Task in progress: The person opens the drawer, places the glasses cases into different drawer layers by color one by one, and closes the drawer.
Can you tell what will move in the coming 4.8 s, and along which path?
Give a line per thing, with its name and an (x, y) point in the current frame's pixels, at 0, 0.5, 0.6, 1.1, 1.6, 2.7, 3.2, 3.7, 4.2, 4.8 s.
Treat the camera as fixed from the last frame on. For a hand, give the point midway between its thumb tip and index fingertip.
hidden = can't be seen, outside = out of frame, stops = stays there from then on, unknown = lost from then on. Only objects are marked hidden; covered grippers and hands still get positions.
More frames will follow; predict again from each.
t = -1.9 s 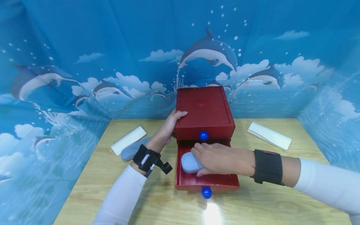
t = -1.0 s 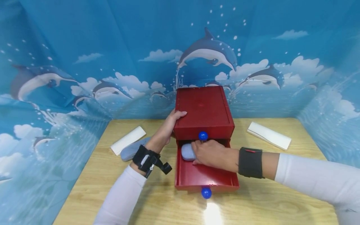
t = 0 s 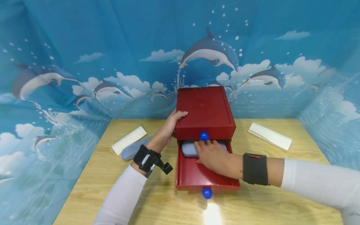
left hand: (185, 109) (184, 109) (185, 108) (184, 108) (184, 109) (178, 113) (168, 126) (151, 141) (149, 143) (147, 142)
right hand: (195, 153) (201, 157) (201, 158) (210, 129) (225, 108) (219, 115) stops

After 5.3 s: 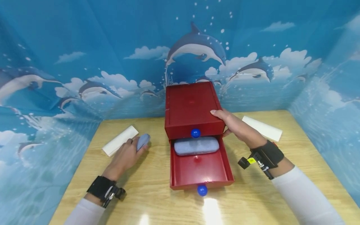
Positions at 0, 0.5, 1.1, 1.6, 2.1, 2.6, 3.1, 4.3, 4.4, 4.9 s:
blue oval glasses case: (135, 148) (142, 150) (151, 151) (180, 157) (194, 158) (198, 163) (196, 167) (193, 167) stops
left hand: (142, 141) (149, 142) (162, 145) (190, 153) (205, 156) (209, 163) (204, 171) (205, 168) (208, 166) (211, 195)

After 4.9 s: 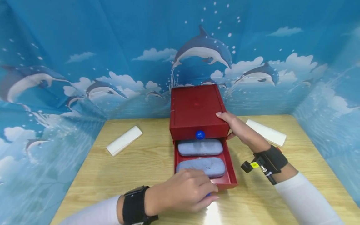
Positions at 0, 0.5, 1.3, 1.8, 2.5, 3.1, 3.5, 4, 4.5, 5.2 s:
red drawer with blue knob: (204, 171) (204, 171) (204, 170) (204, 168) (203, 158) (201, 149) (201, 146) (201, 144) stops
left hand: (216, 197) outside (214, 199) (211, 196) (207, 180) (204, 167) (204, 162) (203, 156) (203, 152) (203, 151)

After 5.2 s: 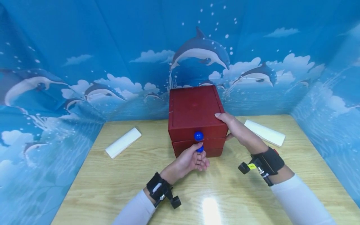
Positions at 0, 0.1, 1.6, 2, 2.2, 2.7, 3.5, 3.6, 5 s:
red drawer with blue knob: (199, 153) (199, 153) (199, 153) (199, 153) (199, 154) (200, 155) (200, 158) (200, 159) (202, 166)
left hand: (202, 152) (202, 151) (202, 159) (202, 160) (202, 161) (202, 165) (203, 171) (204, 173) (207, 189)

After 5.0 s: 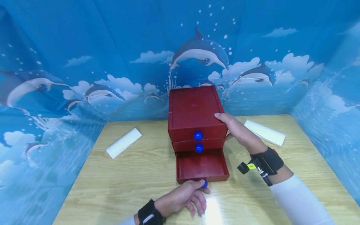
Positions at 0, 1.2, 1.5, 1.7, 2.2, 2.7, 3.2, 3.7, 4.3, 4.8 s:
red drawer with blue knob: (201, 166) (203, 175) (204, 176) stops
left hand: (207, 188) (209, 204) (209, 207) (209, 208) (208, 208) (208, 216) (198, 224) (181, 181) (158, 151) (148, 145)

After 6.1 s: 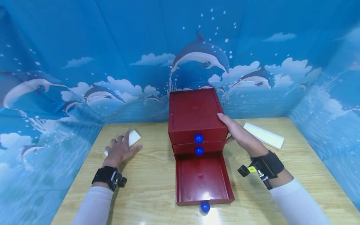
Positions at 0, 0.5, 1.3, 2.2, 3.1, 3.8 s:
white rectangular glasses case: (123, 144) (124, 146) (126, 148) (143, 158) (171, 170) (202, 171)
left hand: (133, 139) (132, 140) (131, 145) (151, 151) (178, 166) (208, 170)

